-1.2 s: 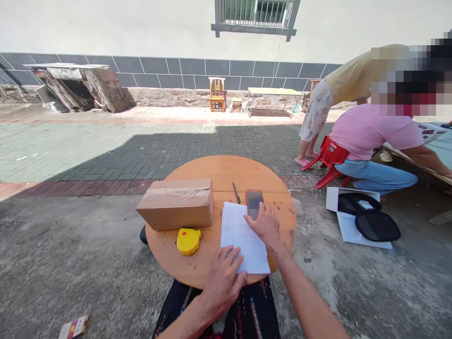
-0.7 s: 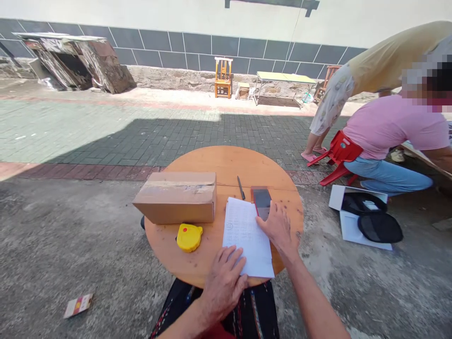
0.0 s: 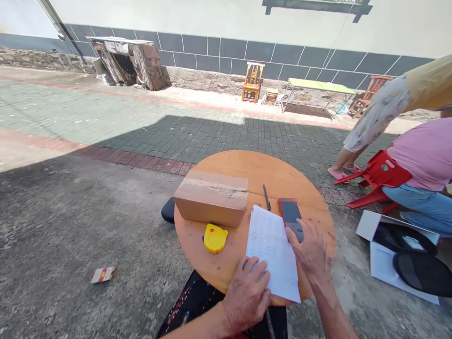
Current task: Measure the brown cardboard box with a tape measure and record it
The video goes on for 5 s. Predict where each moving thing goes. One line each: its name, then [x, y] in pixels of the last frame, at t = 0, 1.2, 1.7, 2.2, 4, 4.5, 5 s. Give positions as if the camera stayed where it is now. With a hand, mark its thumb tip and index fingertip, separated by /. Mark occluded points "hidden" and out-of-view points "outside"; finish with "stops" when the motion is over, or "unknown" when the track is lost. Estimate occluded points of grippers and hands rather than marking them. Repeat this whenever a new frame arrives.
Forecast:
black pen: [267, 198] [274, 208] [350, 295] [341, 291] hidden hidden hidden
left hand: [268, 290]/[269, 280] [267, 290]/[268, 279] [264, 287]/[269, 278] [262, 284]/[268, 274] stops
right hand: [287, 227]/[292, 220] [280, 215]/[275, 216] [353, 308]/[343, 285] [338, 282]/[332, 285] unknown

